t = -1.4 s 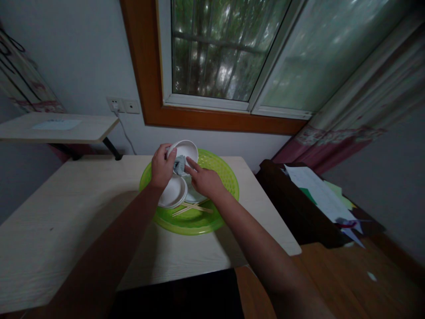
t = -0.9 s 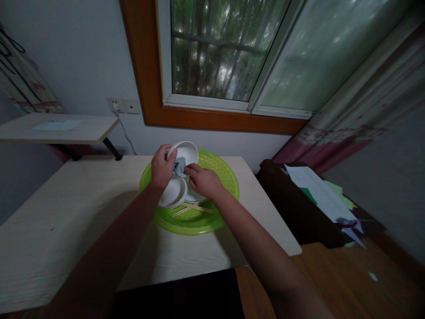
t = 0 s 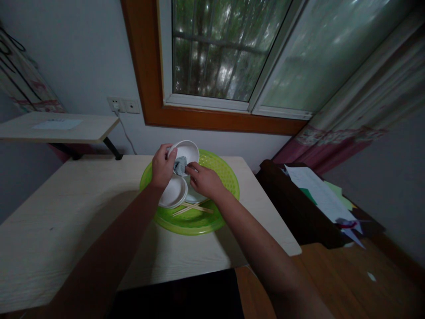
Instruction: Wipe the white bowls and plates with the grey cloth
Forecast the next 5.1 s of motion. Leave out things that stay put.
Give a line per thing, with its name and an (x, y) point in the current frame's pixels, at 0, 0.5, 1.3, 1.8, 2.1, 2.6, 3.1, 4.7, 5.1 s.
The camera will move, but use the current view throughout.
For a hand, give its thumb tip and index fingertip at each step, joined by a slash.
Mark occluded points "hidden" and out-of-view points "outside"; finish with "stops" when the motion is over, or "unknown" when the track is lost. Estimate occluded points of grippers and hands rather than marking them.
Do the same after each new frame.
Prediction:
grey cloth: (180, 166) (181, 165) (181, 165) (184, 163) (187, 159) (186, 165) (190, 162) (183, 163) (189, 158)
right hand: (192, 179)/(185, 169) (194, 179)/(185, 167) (194, 177)/(187, 165) (183, 183)/(177, 170) (182, 182)/(180, 166) (188, 177)/(185, 170) (191, 173)/(187, 168) (184, 177)/(182, 170) (189, 171)/(189, 167)

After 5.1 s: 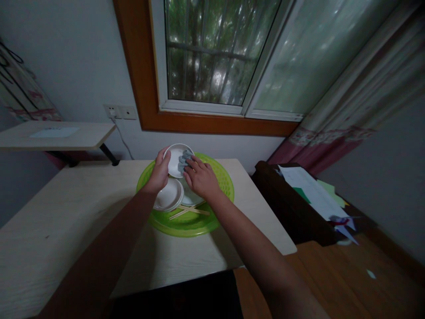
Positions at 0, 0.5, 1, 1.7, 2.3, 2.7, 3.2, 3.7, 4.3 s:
grey cloth: (185, 161) (175, 170) (174, 170) (178, 167) (181, 166) (185, 165) (180, 168) (182, 168) (195, 167)
right hand: (185, 174)/(185, 170) (178, 186)/(171, 175) (180, 183)/(178, 179) (181, 181)/(176, 171) (187, 176)/(182, 173) (190, 172)/(184, 171) (185, 179)/(180, 177) (188, 177)/(181, 172) (189, 172)/(188, 167)

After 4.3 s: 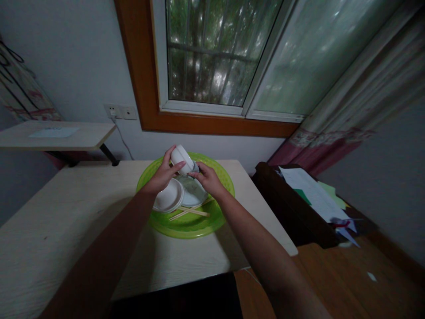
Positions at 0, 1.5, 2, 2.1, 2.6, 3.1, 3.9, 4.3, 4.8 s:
white bowl with red pattern: (183, 160) (186, 161) (188, 162) (188, 162) (188, 161) (190, 163) (192, 166) (192, 165) (188, 161)
left hand: (183, 163)/(175, 146) (189, 173)/(185, 149) (191, 177)/(192, 155) (192, 178)/(192, 155) (192, 177)/(181, 147) (192, 180)/(189, 151) (193, 183)/(192, 154) (192, 182)/(190, 153) (190, 177)/(185, 150)
right hand: (189, 173)/(188, 168) (193, 170)/(194, 173) (195, 168)/(196, 171) (195, 168)/(196, 170) (196, 168)/(196, 170) (198, 166)/(197, 168) (201, 163)/(197, 165) (201, 161)/(196, 163) (200, 170)/(200, 156)

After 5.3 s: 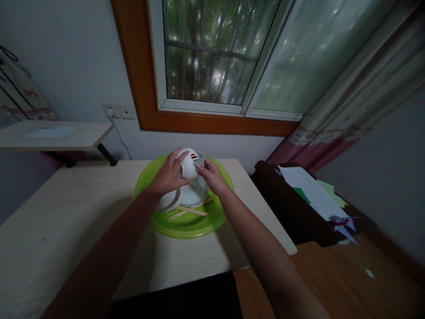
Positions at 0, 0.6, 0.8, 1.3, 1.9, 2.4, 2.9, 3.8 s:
grey cloth: (200, 161) (202, 162) (202, 161) (194, 156) (200, 160) (205, 162) (196, 166) (181, 167)
left hand: (190, 180)/(189, 153) (189, 181)/(192, 155) (189, 179)/(190, 153) (190, 180)/(188, 151) (190, 182)/(192, 155) (191, 183)/(192, 155) (189, 175)/(177, 147) (176, 157)/(176, 149)
right hand: (196, 165)/(194, 159) (199, 161)/(197, 155) (201, 161)/(204, 157) (198, 163)/(196, 158) (199, 161)/(204, 151) (204, 158)/(206, 151) (194, 167)/(192, 162) (187, 175)/(182, 171)

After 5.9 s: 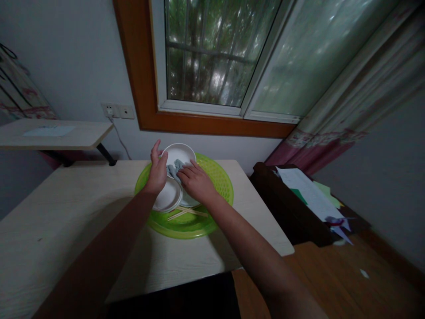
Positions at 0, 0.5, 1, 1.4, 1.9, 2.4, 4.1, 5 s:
grey cloth: (176, 168) (182, 170) (173, 168) (181, 167) (178, 168) (172, 168) (180, 173) (185, 169)
left hand: (167, 153)/(160, 141) (172, 157)/(170, 147) (165, 151)/(167, 144) (169, 153)/(165, 144) (166, 152)/(169, 145) unknown

